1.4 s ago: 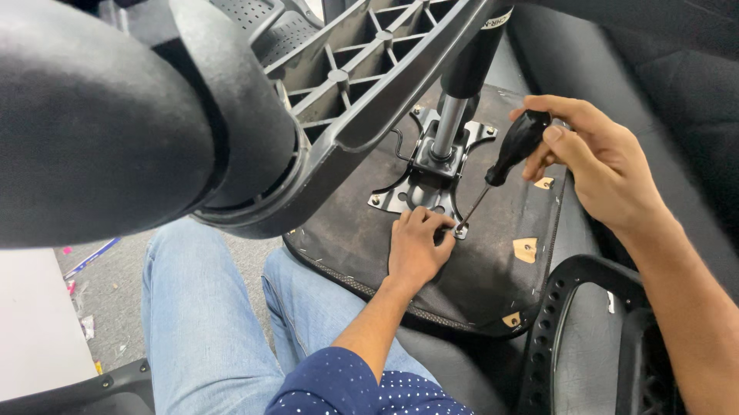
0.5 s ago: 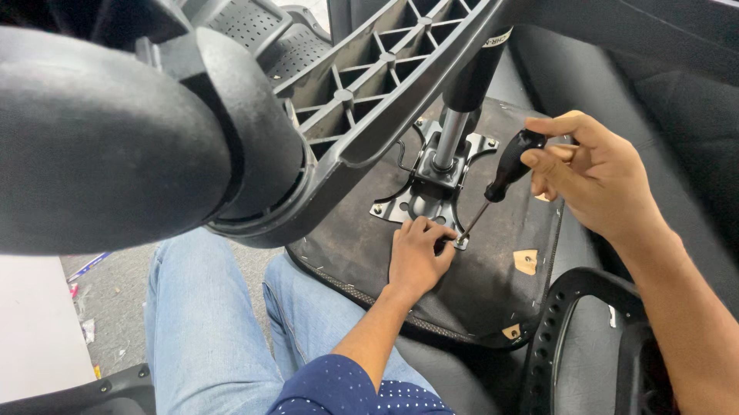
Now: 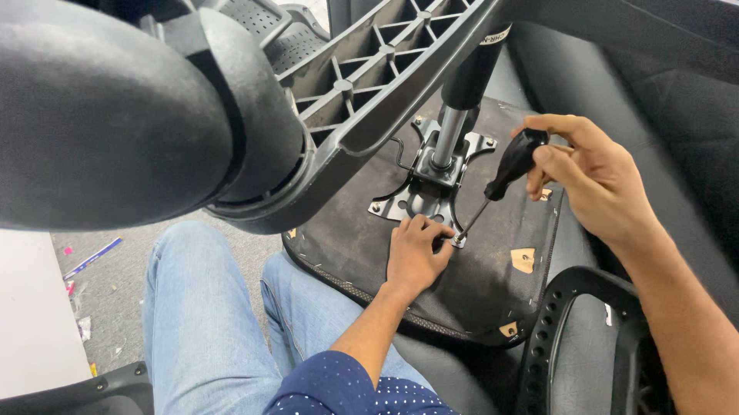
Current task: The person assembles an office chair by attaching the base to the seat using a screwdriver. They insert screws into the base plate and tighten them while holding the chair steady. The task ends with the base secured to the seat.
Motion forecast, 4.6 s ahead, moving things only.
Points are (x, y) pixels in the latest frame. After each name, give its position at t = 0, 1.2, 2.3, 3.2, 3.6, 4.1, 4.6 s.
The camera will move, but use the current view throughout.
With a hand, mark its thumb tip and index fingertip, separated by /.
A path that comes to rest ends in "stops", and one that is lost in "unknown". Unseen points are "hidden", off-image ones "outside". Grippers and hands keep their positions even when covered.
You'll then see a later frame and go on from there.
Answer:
left hand: (451, 243)/(451, 236) (453, 245)/(454, 238) (463, 240)/(458, 233) (461, 256)/(444, 224) stops
right hand: (536, 155)/(526, 132) (522, 173)/(529, 148) (525, 171)/(516, 136) (535, 161)/(521, 135) (521, 172)/(524, 143) (510, 168)/(506, 140) (522, 165)/(510, 135)

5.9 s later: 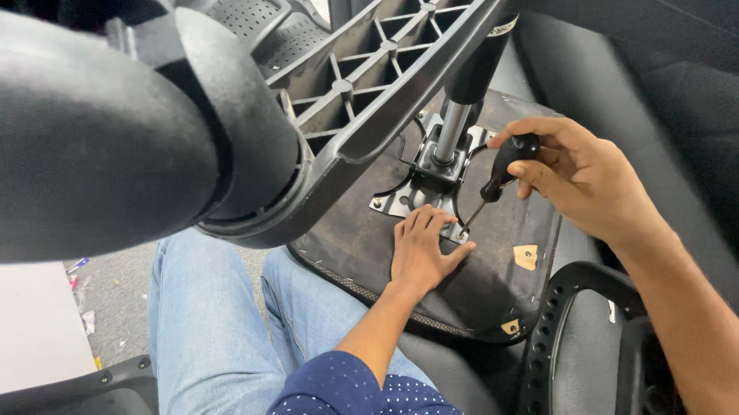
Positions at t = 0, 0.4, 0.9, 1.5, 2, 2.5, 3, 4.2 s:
black-handled screwdriver: (502, 173) (505, 178) (497, 171) (479, 212) (446, 200) (412, 200) (379, 196) (371, 185)
small metal screw: (462, 234) (466, 236) (460, 233) (458, 289) stops
small metal screw: (376, 204) (376, 204) (376, 204) (376, 204) (376, 204) (376, 204) hidden (365, 255)
left hand: (470, 248)/(453, 222) (472, 248)/(453, 218) (467, 249)/(447, 219) (435, 202)/(443, 203) (358, 187)/(392, 196) (390, 229)/(403, 220) (381, 246)/(386, 234) (372, 247)/(373, 233)
right hand: (515, 168)/(508, 132) (511, 177)/(512, 137) (492, 158)/(506, 126) (447, 154)/(451, 173) (393, 179)/(411, 193) (423, 186)/(415, 158) (368, 172)/(365, 139) (381, 162)/(364, 107)

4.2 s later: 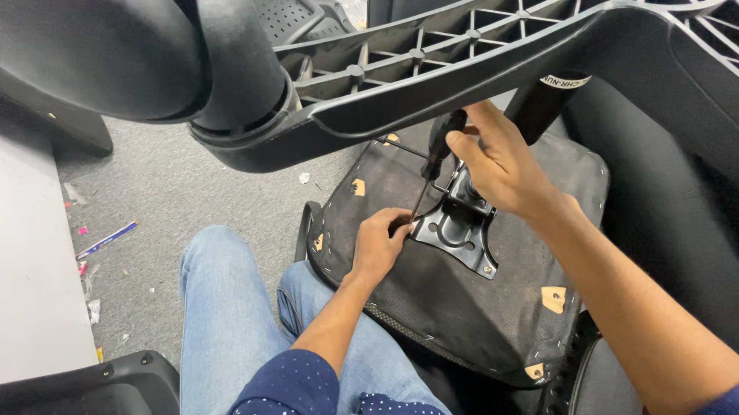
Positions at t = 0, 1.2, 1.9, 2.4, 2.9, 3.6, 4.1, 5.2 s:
black-handled screwdriver: (436, 156) (445, 159) (450, 162) (446, 164) (450, 166) (452, 168) (454, 168) (446, 166)
left hand: (409, 224)/(411, 212) (413, 233)/(403, 220) (414, 236)/(407, 226) (409, 236)/(403, 224) stops
right hand: (451, 136)/(444, 84) (452, 147)/(461, 112) (460, 148)/(458, 122) (460, 151)/(454, 124) (462, 160)/(463, 129) (464, 164)/(465, 134) (464, 162)/(467, 130) (458, 162)/(454, 130)

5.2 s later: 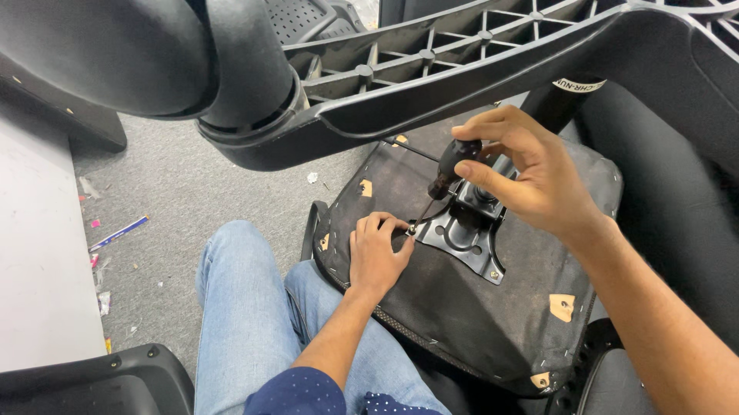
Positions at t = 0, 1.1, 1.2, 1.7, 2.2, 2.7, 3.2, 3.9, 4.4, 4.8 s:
right hand: (459, 171)/(455, 138) (463, 168)/(453, 137) (458, 174)/(456, 141) (461, 164)/(448, 138) (459, 159)/(446, 134) (454, 167)/(453, 142) (457, 170)/(459, 140) (458, 167)/(463, 137) (469, 157)/(465, 134) (461, 163)/(445, 137)

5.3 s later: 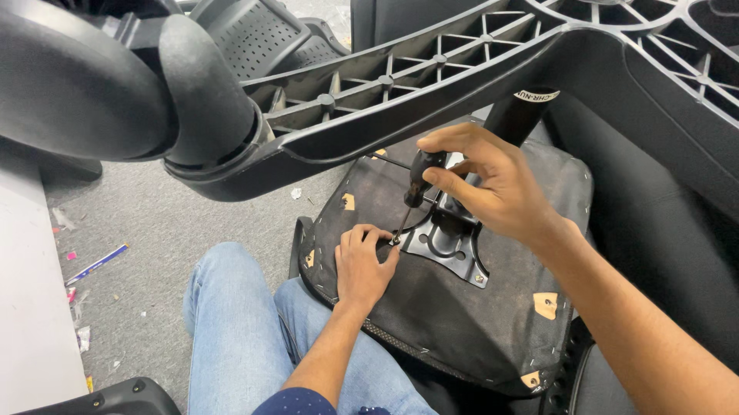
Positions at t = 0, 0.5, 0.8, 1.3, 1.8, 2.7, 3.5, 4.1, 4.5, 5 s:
left hand: (396, 249)/(389, 239) (396, 250)/(389, 239) (395, 248)/(388, 238) (435, 206)/(411, 167) (432, 205)/(420, 164) (433, 206)/(423, 163) (429, 204)/(421, 167) stops
right hand: (431, 176)/(422, 149) (429, 183)/(429, 152) (440, 165)/(421, 146) (430, 178)/(430, 151) (434, 182)/(430, 152) (438, 183)/(432, 155) (439, 189)/(431, 152) (436, 189)/(431, 153) stops

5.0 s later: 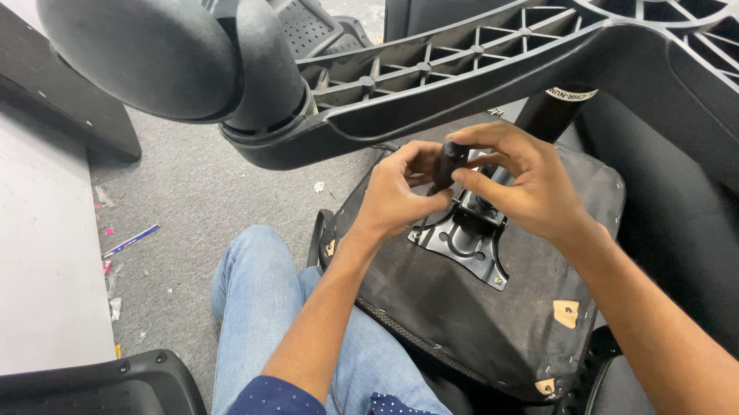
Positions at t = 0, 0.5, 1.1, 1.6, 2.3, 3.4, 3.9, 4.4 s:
right hand: (458, 179)/(454, 140) (459, 178)/(455, 137) (456, 183)/(452, 136) (455, 182)/(457, 142) (453, 178)/(449, 141) (451, 172)/(438, 138) (453, 171)/(437, 138) (438, 177)/(445, 143)

